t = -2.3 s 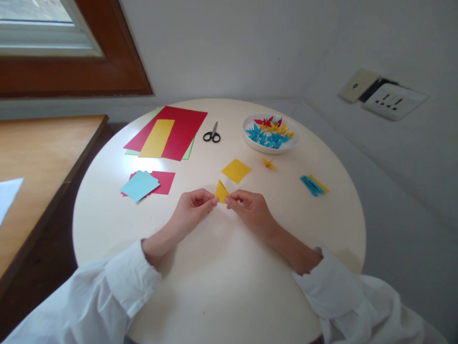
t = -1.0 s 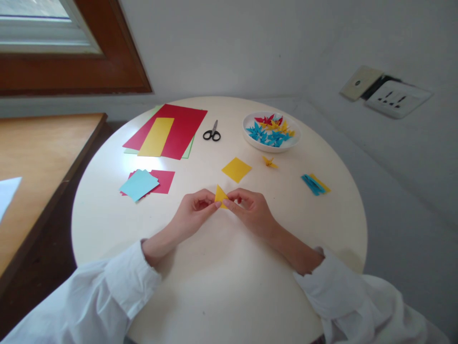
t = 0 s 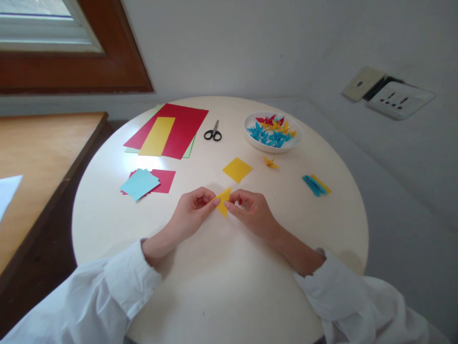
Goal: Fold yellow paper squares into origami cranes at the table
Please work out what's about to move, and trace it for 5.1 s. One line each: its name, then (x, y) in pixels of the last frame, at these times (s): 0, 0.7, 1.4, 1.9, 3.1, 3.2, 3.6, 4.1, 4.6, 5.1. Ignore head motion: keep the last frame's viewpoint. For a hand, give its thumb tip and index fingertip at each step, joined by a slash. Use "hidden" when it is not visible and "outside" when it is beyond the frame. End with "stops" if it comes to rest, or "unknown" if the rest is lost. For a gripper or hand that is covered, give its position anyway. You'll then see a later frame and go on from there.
partly folded yellow origami paper: (224, 201) (225, 196) (224, 187) (218, 171) (219, 179) (221, 180) (225, 184) stops
left hand: (222, 200)/(217, 206) (217, 193)/(215, 198) (224, 181)/(220, 187) (213, 167)/(217, 170) (215, 171)/(214, 179) (217, 173)/(214, 180) (224, 176)/(219, 185) (222, 175)/(220, 183) (227, 179)/(223, 187) (227, 176)/(220, 185)
right hand: (226, 203)/(229, 209) (228, 198)/(235, 205) (225, 194)/(225, 198) (228, 187)/(229, 193) (224, 195)/(223, 189) (222, 197)/(223, 191) (226, 187)/(230, 193) (225, 187)/(231, 193) (228, 185)/(234, 191) (230, 182)/(231, 187)

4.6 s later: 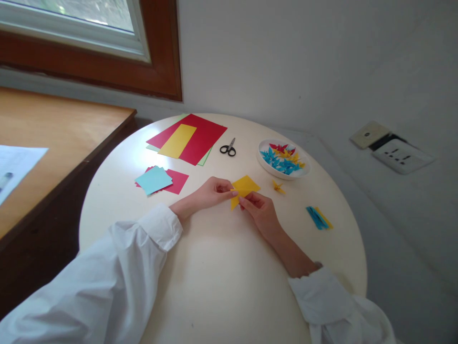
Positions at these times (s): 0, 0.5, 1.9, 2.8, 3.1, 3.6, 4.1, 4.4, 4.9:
left hand: (240, 193)/(234, 199) (242, 190)/(232, 197) (240, 193)/(232, 197) (237, 191)/(232, 197) (239, 194)/(233, 201) (239, 193)/(222, 199) (239, 195)/(233, 189) (233, 195)/(232, 189) (236, 193)/(239, 192)
right hand: (239, 198)/(243, 206) (242, 196)/(241, 201) (244, 194)/(247, 199) (244, 193)/(244, 203) (240, 195)/(241, 205) (244, 192)/(250, 206) (246, 190)/(251, 204) (248, 190)/(249, 194) (239, 198)/(236, 189)

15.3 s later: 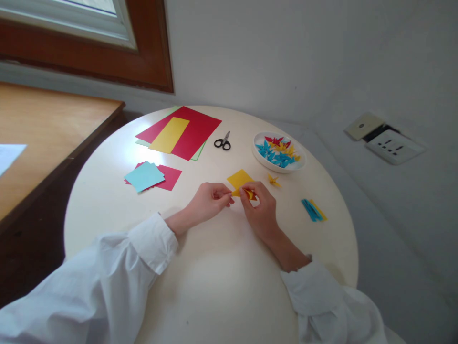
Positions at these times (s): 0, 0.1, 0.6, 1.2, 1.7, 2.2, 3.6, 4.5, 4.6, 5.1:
partly folded yellow origami paper: (242, 193) (242, 193) (242, 195) (242, 195) (242, 195) (241, 195) (237, 191) (225, 192) stops
left hand: (229, 197)/(234, 201) (228, 199)/(234, 201) (236, 195)/(237, 199) (236, 196)/(236, 199) (235, 196)/(235, 200) (235, 196)/(235, 201) (233, 193)/(230, 197) (230, 195)/(228, 192) stops
right hand: (243, 190)/(242, 192) (244, 190)/(242, 192) (242, 192)/(240, 193) (242, 192)/(240, 191) (242, 192)/(240, 191) (241, 191)/(240, 191) (238, 193)/(234, 191) (233, 194)/(233, 188) (234, 193)/(236, 186) (234, 194)/(233, 192)

